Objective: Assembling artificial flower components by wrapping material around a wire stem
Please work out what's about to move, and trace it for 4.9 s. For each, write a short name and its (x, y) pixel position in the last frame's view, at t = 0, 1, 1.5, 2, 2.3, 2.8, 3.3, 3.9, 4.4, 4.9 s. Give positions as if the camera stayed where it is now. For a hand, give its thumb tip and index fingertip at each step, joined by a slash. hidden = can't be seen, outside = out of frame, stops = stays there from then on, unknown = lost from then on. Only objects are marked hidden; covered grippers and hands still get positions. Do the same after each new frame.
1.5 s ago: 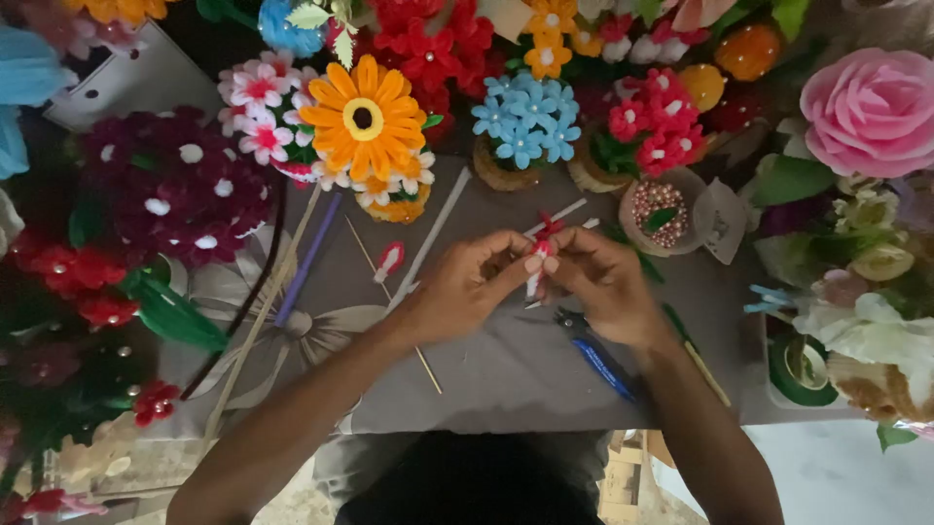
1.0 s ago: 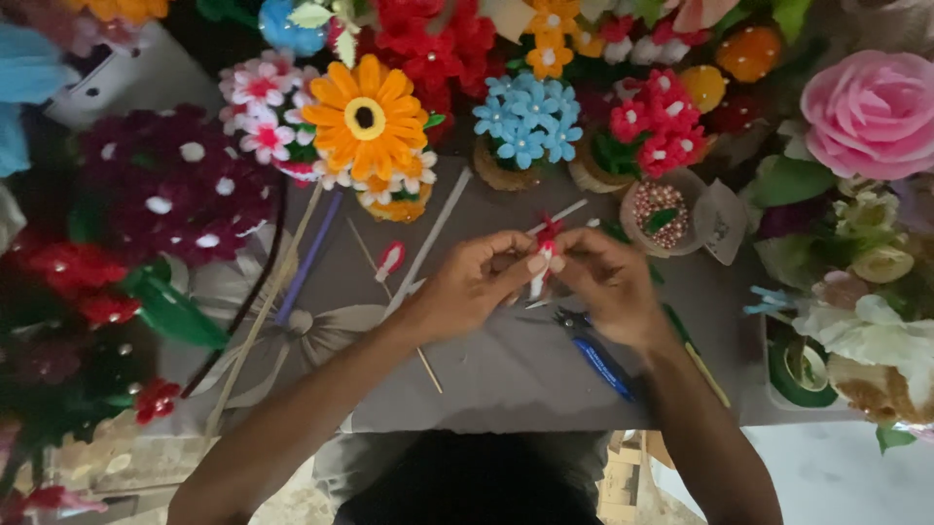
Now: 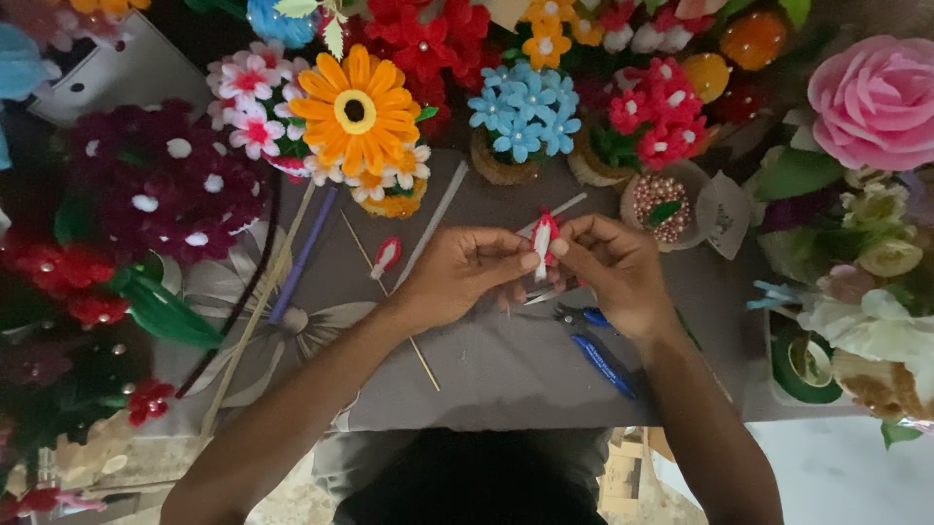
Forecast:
left hand: (536, 263)/(543, 262) (535, 262)/(543, 260) (533, 264)/(543, 262) (533, 267)/(541, 267) (533, 266)/(541, 264) (534, 264)/(540, 264) (526, 245)/(529, 239) (527, 264)/(530, 255) (531, 262)/(538, 257) (532, 259)/(533, 251)
right hand: (552, 243)/(556, 249) (554, 238)/(555, 244) (549, 242)/(554, 248) (540, 254)/(544, 254) (544, 250)/(550, 254) (540, 250)/(544, 254) (539, 259)/(541, 251) (552, 247)/(548, 251) (551, 251)/(546, 250) (547, 253)/(551, 247)

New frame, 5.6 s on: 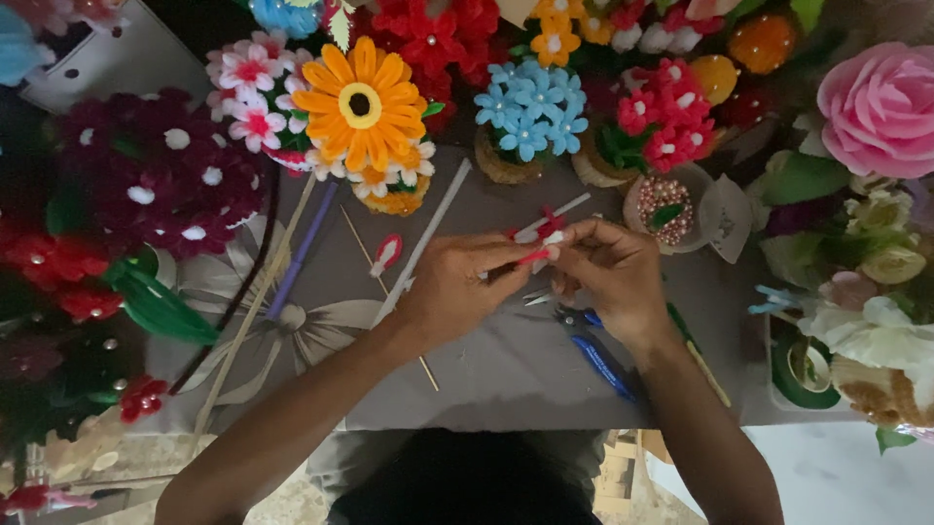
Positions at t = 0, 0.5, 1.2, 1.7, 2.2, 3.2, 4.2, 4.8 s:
red and white pipe-cleaner petal: (540, 251) (538, 243) (530, 248) (524, 254) (518, 253) (517, 260) (517, 263) (510, 249)
left hand: (536, 259)/(548, 253) (531, 257)/(540, 250) (531, 255)/(532, 263) (529, 255)/(536, 253) (518, 261)/(527, 266) (527, 266)/(525, 276) (528, 262)/(528, 276) (518, 257)/(518, 266)
right hand: (546, 251)/(555, 248) (547, 246)/(554, 239) (545, 260)/(542, 245) (545, 259)/(540, 254) (536, 264)/(533, 246) (526, 265)/(530, 253) (537, 260)/(528, 250) (519, 271)/(534, 245)

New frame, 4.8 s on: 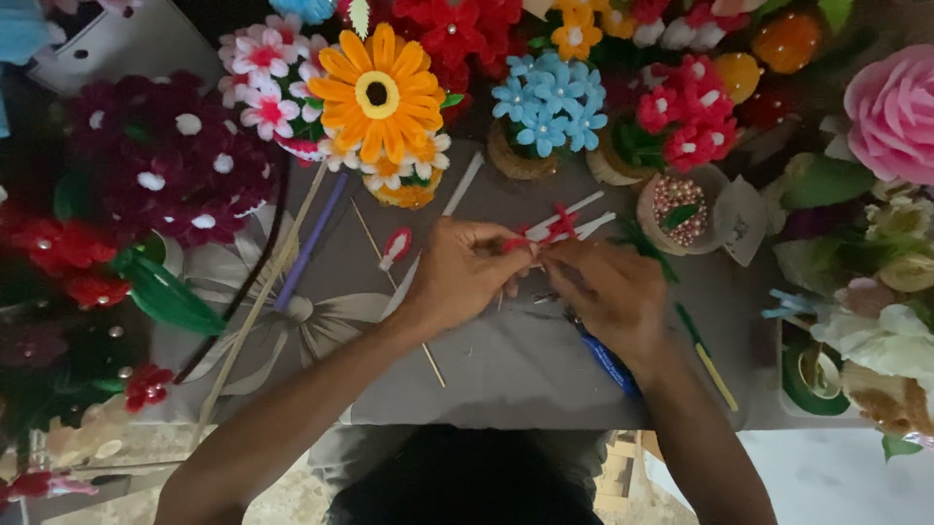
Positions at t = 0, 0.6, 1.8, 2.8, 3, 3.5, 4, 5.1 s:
red and white pipe-cleaner petal: (522, 246) (535, 251) (544, 273) (553, 254) (556, 252) (559, 256) (565, 251) (542, 259)
left hand: (531, 255)/(530, 264) (527, 252)/(531, 260) (541, 262)/(540, 269) (556, 256)/(569, 248) (550, 258)/(564, 249) (552, 267)/(566, 254) (538, 255)/(564, 243) (550, 266)/(555, 259)
right hand: (530, 269)/(546, 243) (530, 271)/(538, 251) (565, 269)/(574, 266) (556, 259)/(563, 236) (569, 260)/(571, 238) (572, 253)/(566, 242) (575, 251)/(573, 243) (563, 262)/(563, 256)

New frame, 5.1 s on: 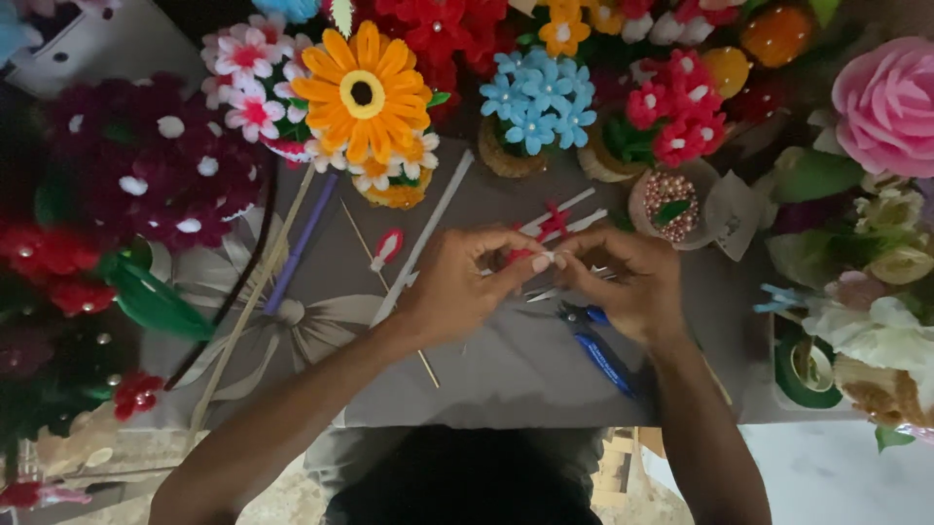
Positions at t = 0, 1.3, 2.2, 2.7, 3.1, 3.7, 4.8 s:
left hand: (542, 263)/(547, 257) (530, 253)/(540, 250) (535, 267)/(548, 258) (532, 260)/(540, 257) (536, 256)/(546, 248) (532, 243)/(538, 242) (544, 245)/(552, 245)
right hand: (555, 260)/(555, 253) (536, 261)/(541, 235) (548, 246)/(549, 246) (548, 250)/(554, 245) (544, 245)/(548, 238) (542, 253)/(552, 243) (545, 246)/(549, 240)

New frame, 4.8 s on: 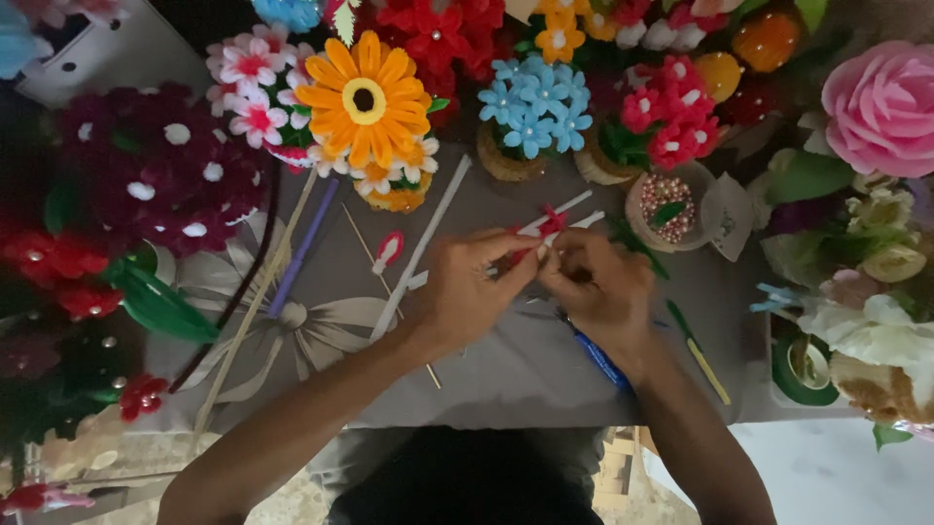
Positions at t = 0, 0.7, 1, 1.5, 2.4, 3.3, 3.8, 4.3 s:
red and white pipe-cleaner petal: (533, 254) (548, 247) (534, 238) (549, 248) stops
left hand: (542, 246)/(550, 246) (541, 257)/(547, 251) (535, 243)/(536, 232) (541, 252)/(550, 247) (542, 252)/(558, 247) (549, 251)/(546, 239) (535, 259)/(546, 238) (543, 261)/(545, 228)
right hand: (544, 247)/(548, 242) (557, 248)/(553, 239) (543, 247)/(551, 239) (552, 246)/(561, 247) (548, 246)/(556, 239) (551, 247)/(563, 250) (551, 254)/(561, 246) (562, 252)/(561, 249)

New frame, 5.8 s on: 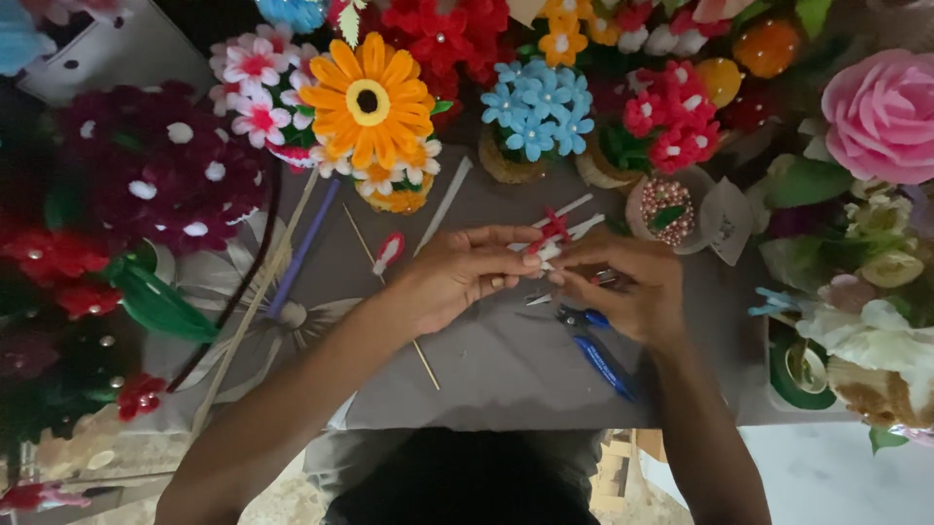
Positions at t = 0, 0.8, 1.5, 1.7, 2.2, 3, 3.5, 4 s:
red and white pipe-cleaner petal: (543, 255) (534, 247) (530, 274) (526, 267) (533, 248) (526, 246) (519, 265) (520, 272)
left hand: (532, 265)/(540, 233) (530, 266)/(532, 226) (532, 289)/(535, 242) (526, 279)/(530, 239) (530, 234)/(535, 237) (534, 257)/(534, 246) (523, 262)/(523, 269) (518, 273)/(518, 274)
right hand: (550, 281)/(552, 264) (554, 254)/(553, 249) (553, 279)/(539, 264) (551, 277)/(533, 257) (552, 260)/(542, 259) (546, 264)/(538, 275) (541, 274)/(531, 284) (533, 280)/(526, 282)

